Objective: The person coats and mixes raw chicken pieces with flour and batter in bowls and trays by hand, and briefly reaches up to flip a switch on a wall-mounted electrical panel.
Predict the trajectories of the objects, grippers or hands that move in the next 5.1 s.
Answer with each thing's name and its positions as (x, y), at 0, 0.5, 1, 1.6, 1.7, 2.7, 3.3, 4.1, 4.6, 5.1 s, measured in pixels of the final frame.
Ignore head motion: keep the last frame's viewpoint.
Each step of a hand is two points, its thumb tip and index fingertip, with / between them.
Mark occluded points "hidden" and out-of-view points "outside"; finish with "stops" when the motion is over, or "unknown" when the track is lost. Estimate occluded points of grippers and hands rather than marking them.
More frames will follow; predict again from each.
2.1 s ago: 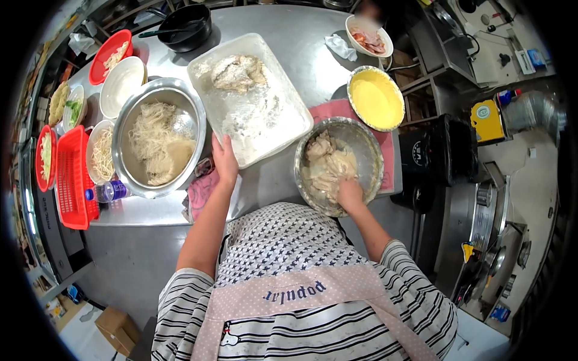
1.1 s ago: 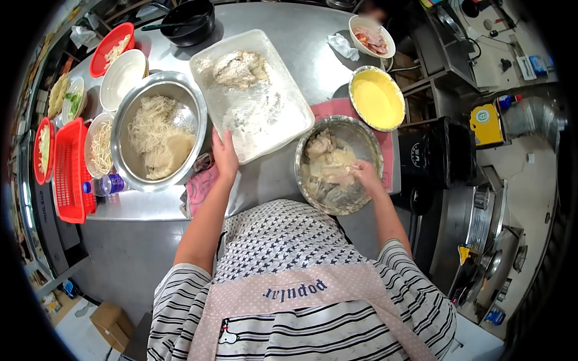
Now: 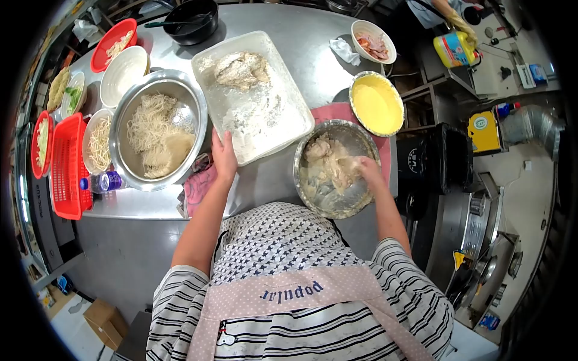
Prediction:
raw chicken piece: (349, 166) (364, 157) (349, 145) (265, 134) (264, 135) (259, 130) (261, 130) (255, 102) (257, 132) (257, 119)
right hand: (354, 163)/(352, 163) (366, 155)/(366, 150) (355, 142)/(354, 136) (289, 117)/(289, 116) (284, 116)/(285, 115) (270, 124)/(267, 120) (269, 123)/(272, 117) (250, 104)/(252, 89) (257, 125)/(256, 119) (261, 118)/(255, 109)

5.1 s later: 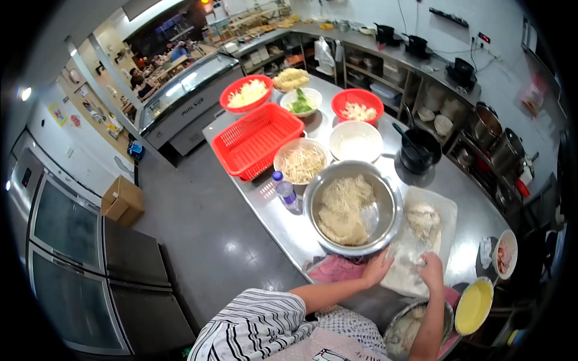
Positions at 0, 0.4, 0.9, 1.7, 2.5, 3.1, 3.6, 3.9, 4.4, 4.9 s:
raw chicken piece: (414, 265) (398, 276) (420, 218) stops
raw chicken piece: hidden hidden hidden (413, 337) (423, 336) (420, 335) (431, 337) (437, 333) (416, 338) (444, 321)
right hand: (417, 268)/(419, 259) (410, 284)/(409, 279) (430, 224)/(433, 215) (413, 343)/(416, 340) (427, 339)/(428, 334) (423, 336)/(427, 336) (440, 339)/(438, 333) (437, 333)/(439, 329) (416, 342)/(418, 339) (453, 320)/(451, 315)

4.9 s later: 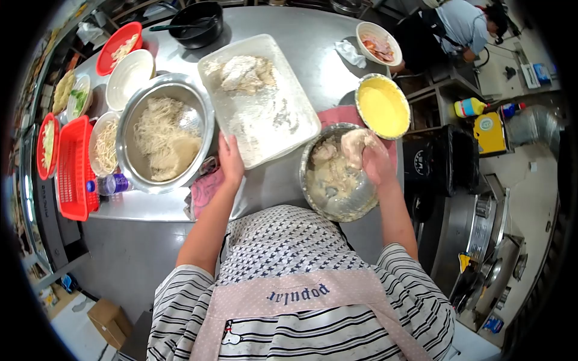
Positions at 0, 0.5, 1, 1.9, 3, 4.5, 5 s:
raw chicken piece: (354, 146) (252, 137) (251, 139) (251, 148) (268, 127) (273, 104) (258, 71)
right hand: (364, 139)/(355, 135) (260, 155)/(253, 153) (248, 137)/(243, 132) (251, 163)/(244, 156) (274, 126)/(270, 116) (265, 84)/(266, 86) (318, 89)/(308, 88)

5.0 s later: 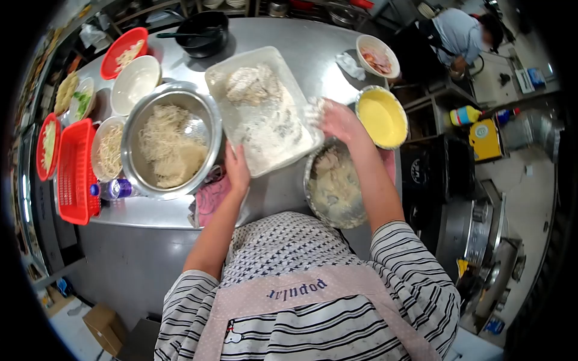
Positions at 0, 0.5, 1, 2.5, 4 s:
raw chicken piece: hidden (342, 179) (339, 184) (346, 186) (343, 149)
right hand: (323, 101)/(313, 101) (342, 191)/(346, 178) (350, 184)/(353, 177) (353, 186)/(358, 178) (345, 150)/(338, 144)

